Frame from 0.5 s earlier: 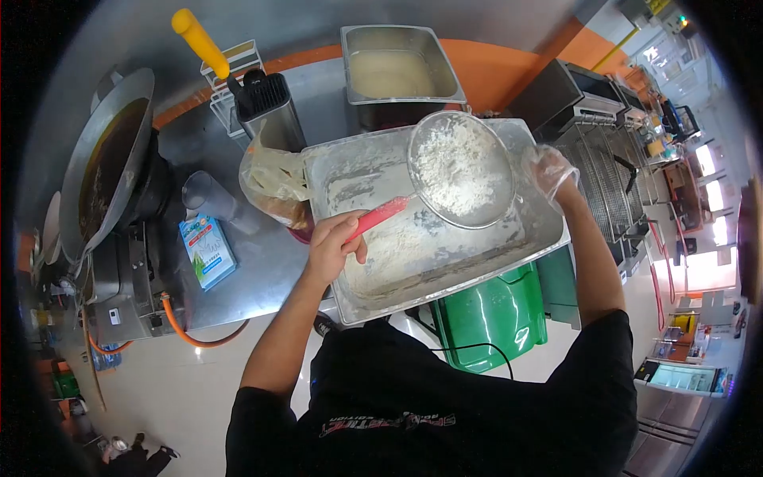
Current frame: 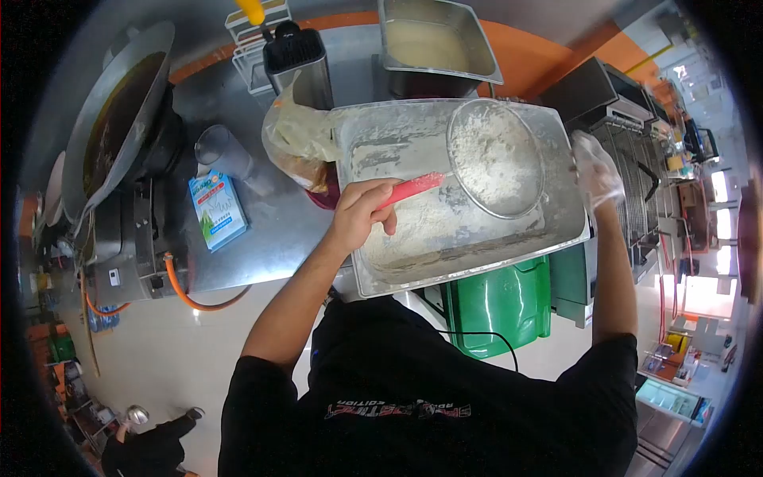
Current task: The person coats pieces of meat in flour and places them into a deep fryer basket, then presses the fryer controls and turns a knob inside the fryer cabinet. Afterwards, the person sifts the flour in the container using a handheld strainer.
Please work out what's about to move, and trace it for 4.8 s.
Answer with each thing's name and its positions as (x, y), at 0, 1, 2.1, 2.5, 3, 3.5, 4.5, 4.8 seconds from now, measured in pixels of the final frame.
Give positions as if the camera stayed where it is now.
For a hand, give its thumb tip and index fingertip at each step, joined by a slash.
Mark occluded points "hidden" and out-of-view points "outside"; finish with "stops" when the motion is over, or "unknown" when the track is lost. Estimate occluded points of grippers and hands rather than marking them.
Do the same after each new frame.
round metal strainer with red handle: (494, 159) (503, 150) (513, 188) (499, 168) (484, 160) (495, 149) (515, 209) (496, 230)
left hand: (385, 182)/(406, 184) (388, 204)/(410, 193) (396, 210)/(414, 205) (380, 205)/(404, 197) (377, 203)/(400, 204) (379, 202)/(403, 195) (385, 233)/(406, 229) (375, 258)/(395, 250)
right hand: (578, 145)/(574, 141) (395, 266)/(381, 254) (558, 168)/(556, 149) (513, 212)/(509, 212) (405, 238)/(404, 229) (389, 262)/(379, 253) (535, 192)/(539, 176) (531, 191)/(535, 181)

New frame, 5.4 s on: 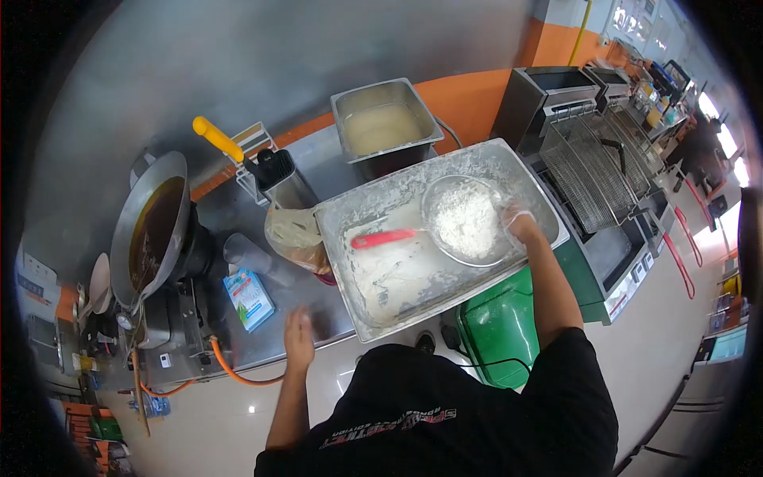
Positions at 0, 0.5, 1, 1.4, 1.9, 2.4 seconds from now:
round metal strainer with red handle: (467, 221) (459, 230) (450, 238) (461, 225) (462, 237) (477, 231)
left hand: (306, 314)/(301, 300) (350, 358)/(321, 326) (345, 348)/(320, 322) (320, 318)/(311, 299) stops

